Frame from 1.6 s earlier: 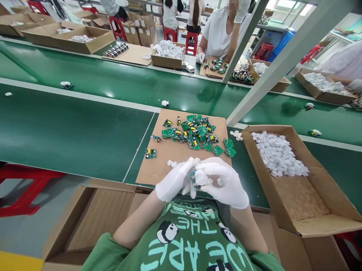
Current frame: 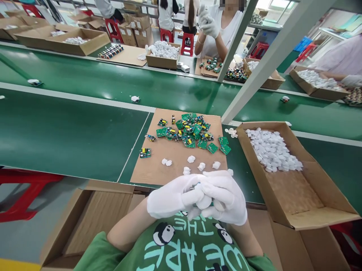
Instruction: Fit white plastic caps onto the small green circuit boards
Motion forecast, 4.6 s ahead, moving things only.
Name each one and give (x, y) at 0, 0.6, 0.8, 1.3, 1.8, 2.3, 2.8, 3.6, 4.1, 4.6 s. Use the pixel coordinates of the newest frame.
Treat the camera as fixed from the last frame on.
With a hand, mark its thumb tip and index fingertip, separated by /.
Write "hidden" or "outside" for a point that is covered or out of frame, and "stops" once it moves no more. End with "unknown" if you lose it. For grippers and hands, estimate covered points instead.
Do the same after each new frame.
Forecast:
small green circuit board: (205, 197) outside outside outside outside (177, 200) (173, 173) (179, 118) stops
white plastic cap: (204, 200) outside outside outside outside (177, 198) (176, 174) (179, 116) stops
small green circuit board: (145, 153) (145, 153) (145, 153) (145, 153) (145, 153) (145, 153) (145, 153) (143, 153) (147, 170) (171, 177)
white plastic cap: (168, 163) (168, 163) (168, 163) (168, 163) (168, 163) (168, 163) (168, 163) (168, 163) (173, 170) (191, 180)
left hand: (211, 190)/(204, 207) (210, 261)/(213, 264) outside outside outside (193, 215)/(193, 220) (190, 215)/(202, 174) (147, 155)/(143, 146) (154, 173)/(149, 164) (167, 169)/(177, 168)
right hand: (205, 215)/(203, 186) (202, 257)/(203, 243) outside outside outside (183, 214)/(184, 201) (189, 189)/(183, 185) (170, 159)/(166, 150) (173, 169)/(166, 164) (188, 179)/(191, 176)

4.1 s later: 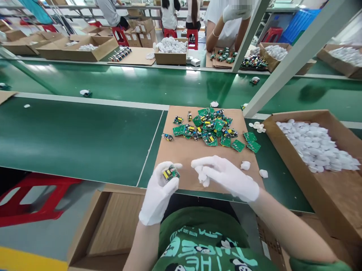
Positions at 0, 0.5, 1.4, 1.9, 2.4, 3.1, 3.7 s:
small green circuit board: (170, 173) (201, 182) (210, 183) (218, 191) (216, 190) (215, 197) (221, 208)
white plastic cap: (201, 173) (226, 185) (221, 181) (225, 188) (228, 191) (220, 196) (220, 209)
left hand: (179, 176)/(172, 165) (195, 172)/(205, 170) (204, 183)/(205, 174) (211, 195)/(212, 175) (213, 198)/(212, 177) (202, 192)/(210, 172) (224, 210)/(226, 210)
right hand: (202, 171)/(191, 165) (223, 184)/(225, 180) (221, 186)/(222, 174) (230, 192)/(228, 190) (233, 193)/(236, 188) (219, 201)/(222, 191) (224, 225)/(226, 201)

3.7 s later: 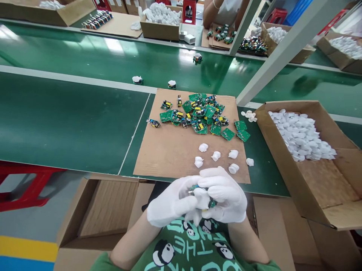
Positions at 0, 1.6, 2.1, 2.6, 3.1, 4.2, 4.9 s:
small green circuit board: (203, 196) (173, 205) hidden (175, 218) (176, 204) (173, 78) (173, 78)
white plastic cap: (201, 198) (175, 206) hidden (169, 221) (171, 201) (173, 74) (173, 74)
pile of green circuit boards: (196, 114) (196, 114) (196, 114) (196, 114) (196, 114) (192, 117) (180, 132)
left hand: (205, 200)/(208, 198) (208, 216)/(208, 214) (201, 198)/(206, 226) (208, 196)/(205, 224) (206, 211)/(204, 212) (159, 130)/(162, 120) (154, 156)/(145, 143)
right hand: (204, 214)/(206, 191) (202, 223)/(197, 204) (204, 233)/(199, 203) (197, 221)/(201, 190) (195, 221)/(193, 185) (177, 93)/(181, 89) (185, 90)/(190, 90)

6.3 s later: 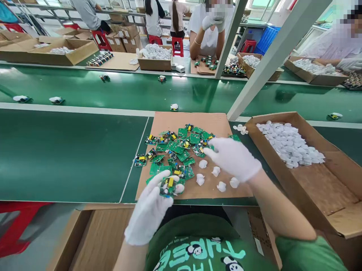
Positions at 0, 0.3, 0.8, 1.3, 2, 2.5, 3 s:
small green circuit board: (169, 186) (191, 197) (197, 196) (203, 201) (201, 200) (199, 199) (199, 206)
white plastic cap: (203, 163) (202, 165) (218, 184) (223, 185) (215, 195) (206, 200) (205, 205)
left hand: (161, 184)/(167, 172) (185, 191)/(193, 182) (193, 198)/(195, 184) (208, 216)/(201, 186) (200, 206)/(196, 185) (195, 204)/(195, 189) (198, 215)/(198, 194)
right hand: (204, 148)/(209, 150) (202, 166)/(205, 168) (212, 188)/(209, 177) (216, 190)/(212, 171) (209, 201)/(205, 189) (209, 207)/(206, 206) (206, 217)/(210, 200)

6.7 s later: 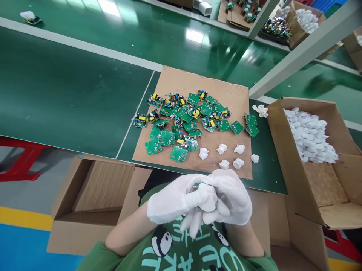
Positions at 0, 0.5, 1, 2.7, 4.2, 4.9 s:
small green circuit board: (205, 196) (204, 200) (200, 189) (223, 84) stops
white plastic cap: (208, 197) (206, 196) (201, 186) (224, 81) stops
small green circuit board: (179, 154) (179, 154) (179, 154) (179, 154) (200, 173) (201, 178)
white plastic cap: (204, 154) (204, 154) (204, 154) (204, 154) (221, 176) (210, 177)
left hand: (216, 195)/(215, 204) (209, 184)/(216, 204) (212, 204)/(217, 199) (193, 207)/(199, 207) (191, 176)/(197, 156) (195, 184)/(200, 164)
right hand: (202, 220)/(206, 182) (212, 209)/(208, 193) (199, 203)/(198, 176) (206, 131)/(207, 123) (218, 180)/(211, 162) (210, 184)/(213, 179)

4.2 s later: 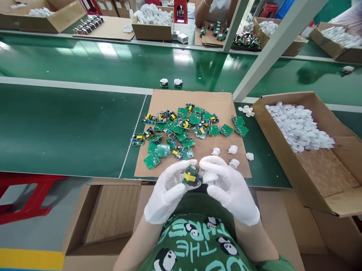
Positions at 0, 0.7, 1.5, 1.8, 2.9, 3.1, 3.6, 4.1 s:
small green circuit board: (191, 177) (194, 182) (196, 193) (196, 199) (195, 201) (197, 204) (188, 202) (191, 208)
white plastic cap: (209, 177) (201, 180) (191, 195) (192, 198) (189, 200) (194, 203) (193, 201) (194, 204)
left hand: (183, 181)/(187, 162) (190, 188)/(190, 169) (198, 184)/(202, 185) (194, 187)/(205, 181) unknown
right hand: (207, 181)/(199, 165) (203, 186)/(202, 180) (198, 197)/(194, 185) (196, 204)/(194, 186) (195, 219)/(194, 194) (199, 224)/(196, 198) (195, 207)/(190, 196) (196, 214)/(193, 202)

